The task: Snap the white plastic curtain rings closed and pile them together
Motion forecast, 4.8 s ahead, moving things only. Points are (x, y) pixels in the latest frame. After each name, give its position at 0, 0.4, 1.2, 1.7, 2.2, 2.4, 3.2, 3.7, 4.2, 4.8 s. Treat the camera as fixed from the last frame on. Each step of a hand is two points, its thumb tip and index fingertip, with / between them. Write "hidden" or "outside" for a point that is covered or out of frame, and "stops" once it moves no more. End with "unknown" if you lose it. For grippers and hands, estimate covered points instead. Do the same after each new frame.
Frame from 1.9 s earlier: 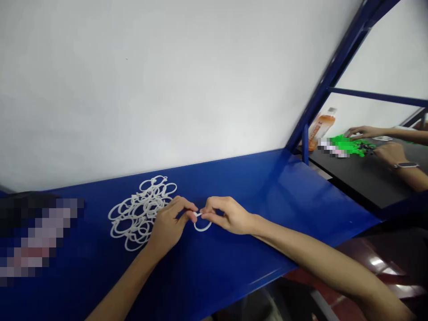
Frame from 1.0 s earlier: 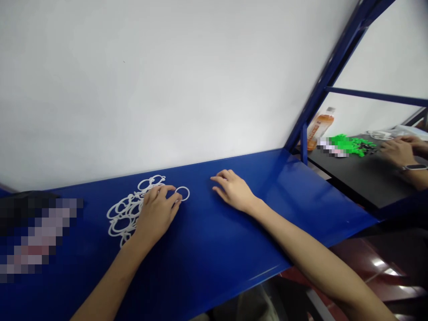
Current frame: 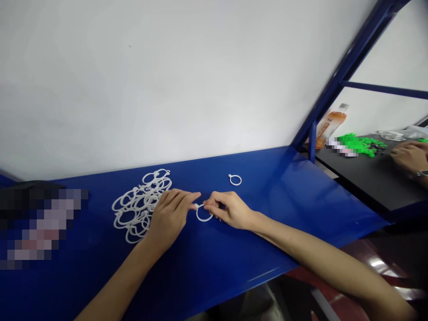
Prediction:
white plastic curtain ring: (205, 212) (223, 183) (234, 179) stops
white plastic curtain ring: hidden hidden hidden hidden hidden hidden (179, 205) (180, 198) (203, 198) (206, 207)
left hand: (194, 202)/(200, 197) (174, 188)/(171, 182) (155, 182)/(157, 179) (179, 191)/(176, 187) (174, 195)/(185, 191) (166, 193)/(179, 187) (168, 206)/(172, 195) (175, 187)/(176, 183) (202, 193)/(198, 188) (209, 195)/(205, 193)
right hand: (206, 207)/(210, 210) (223, 177)/(221, 178) (231, 169)/(230, 168) (207, 200)/(204, 191) (212, 205)/(207, 199) (223, 204)/(217, 198) (184, 203)/(182, 206) (191, 213)/(178, 199) (205, 194)/(198, 193) (209, 201)/(197, 203)

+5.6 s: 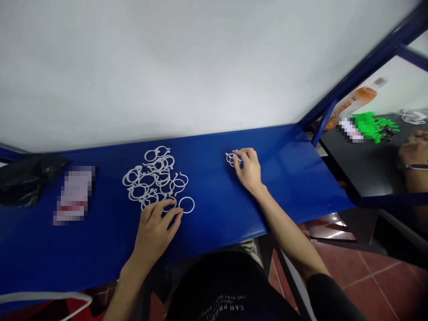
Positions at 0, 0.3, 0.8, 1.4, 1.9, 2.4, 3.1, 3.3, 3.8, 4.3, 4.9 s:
white plastic curtain ring: (187, 205) (205, 175) (212, 182) (214, 178) (235, 156) (233, 152) (233, 152) (233, 152) (233, 152) hidden hidden
white plastic curtain ring: hidden hidden hidden hidden hidden (186, 184) (189, 186) (200, 185) (207, 192) (231, 155) (232, 155)
left hand: (179, 212)/(182, 209) (198, 180)/(200, 179) (204, 181)/(208, 179) (200, 180)/(202, 175) (196, 180)/(196, 177) (196, 182)/(192, 170) (191, 180)/(193, 176) (197, 180)/(197, 176) (203, 187)/(203, 183) (186, 172)/(183, 163) (180, 172)/(183, 167)
right hand: (234, 157)/(232, 152) (204, 189)/(201, 178) (212, 178)/(208, 177) (214, 176)/(212, 173) (240, 153)/(239, 151) (234, 158)/(231, 154) (207, 183)/(205, 181) (205, 187)/(204, 178) (211, 189)/(205, 191) (232, 151)/(227, 150) (238, 143)/(236, 144)

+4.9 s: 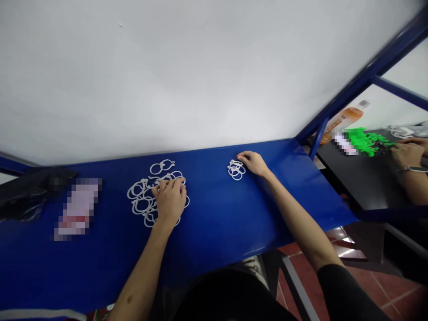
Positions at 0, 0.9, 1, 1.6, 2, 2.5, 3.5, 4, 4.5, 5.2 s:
white plastic curtain ring: hidden (212, 195) (214, 195) (212, 194) (214, 192) (212, 191) (213, 197) (210, 195) (209, 199) (225, 180)
left hand: (184, 185)/(187, 180) (209, 198)/(211, 188) (211, 201)/(212, 190) (205, 196)/(210, 192) (203, 194)/(207, 185) (199, 192)/(205, 187) (205, 197)/(212, 187) (203, 193)/(204, 190) (204, 194)/(204, 193) (207, 195)/(204, 185)
right hand: (240, 157)/(237, 157) (212, 192)/(212, 191) (213, 191)/(212, 190) (213, 191)/(211, 190) (217, 188)/(214, 189) (217, 189)/(214, 190) (214, 192)/(210, 191) (210, 202)/(207, 191) (212, 197)/(210, 195) (229, 176)/(223, 175)

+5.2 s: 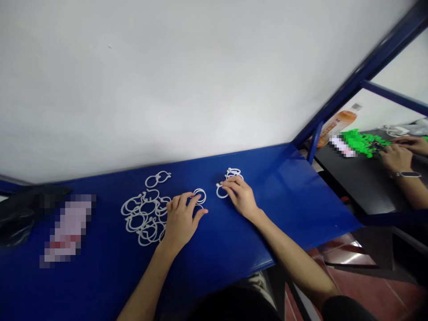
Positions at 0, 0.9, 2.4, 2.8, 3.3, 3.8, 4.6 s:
white plastic curtain ring: (222, 191) (241, 177) hidden hidden hidden hidden hidden
white plastic curtain ring: (199, 198) (198, 199) (218, 200) (212, 206) (208, 213) (240, 177) (245, 181)
white plastic curtain ring: (200, 194) (200, 194) (197, 206) (196, 213) (196, 213) (197, 207) (200, 204)
left hand: (204, 208)/(201, 196) (205, 206)/(193, 190) (201, 208)/(203, 197) (200, 207)/(207, 203) (196, 206)/(202, 198) (206, 209)/(200, 206) (203, 207)/(204, 202)
right hand: (226, 187)/(220, 186) (249, 173)/(246, 174) (220, 194)/(217, 192) (215, 203)/(211, 200) (210, 211)/(208, 214) (246, 174)/(244, 171) (246, 178)/(247, 181)

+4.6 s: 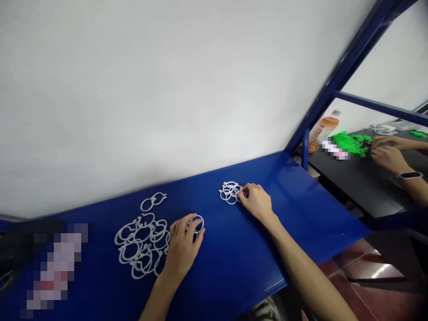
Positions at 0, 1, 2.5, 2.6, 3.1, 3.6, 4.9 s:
white plastic curtain ring: (197, 224) (206, 230) (205, 240) (206, 239) (232, 193) (233, 194) hidden
white plastic curtain ring: hidden hidden hidden hidden (189, 236) (189, 236) (206, 238)
left hand: (200, 227)/(201, 221) (210, 237)/(206, 222) (198, 229)/(202, 233) (198, 230)/(202, 234) (190, 230)/(195, 219) (186, 228)/(188, 225) (201, 231)/(199, 234)
right hand: (242, 191)/(244, 194) (208, 225)/(205, 221) (207, 235)/(207, 239) (208, 236)/(207, 240) (237, 192)/(230, 187) (236, 193)/(234, 193) (207, 233)/(201, 231)

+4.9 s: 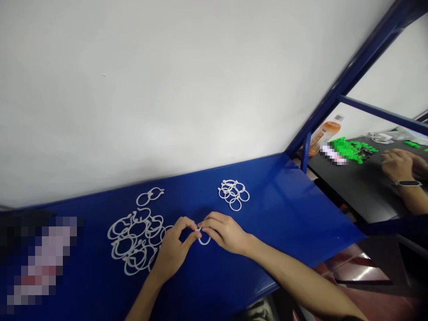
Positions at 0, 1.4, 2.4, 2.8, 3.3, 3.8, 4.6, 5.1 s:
white plastic curtain ring: (204, 236) (208, 231) (238, 188) (238, 189) (241, 187) (241, 187) (241, 187) hidden
white plastic curtain ring: (143, 200) (143, 200) (143, 200) (143, 200) (175, 209) (209, 219) (208, 221) (244, 189)
left hand: (199, 229)/(196, 232) (201, 226)/(200, 229) (200, 228)/(204, 225) (178, 206)/(179, 202) (170, 196)/(171, 192) (199, 215)/(202, 212) (195, 219)/(199, 213) (171, 213)/(171, 205)
right hand: (205, 231)/(198, 229) (207, 228)/(200, 228) (241, 189)/(241, 191) (237, 189)/(237, 191) (223, 201)/(222, 201) (212, 218)/(208, 207) (210, 221)/(207, 221) (246, 186)/(244, 186)

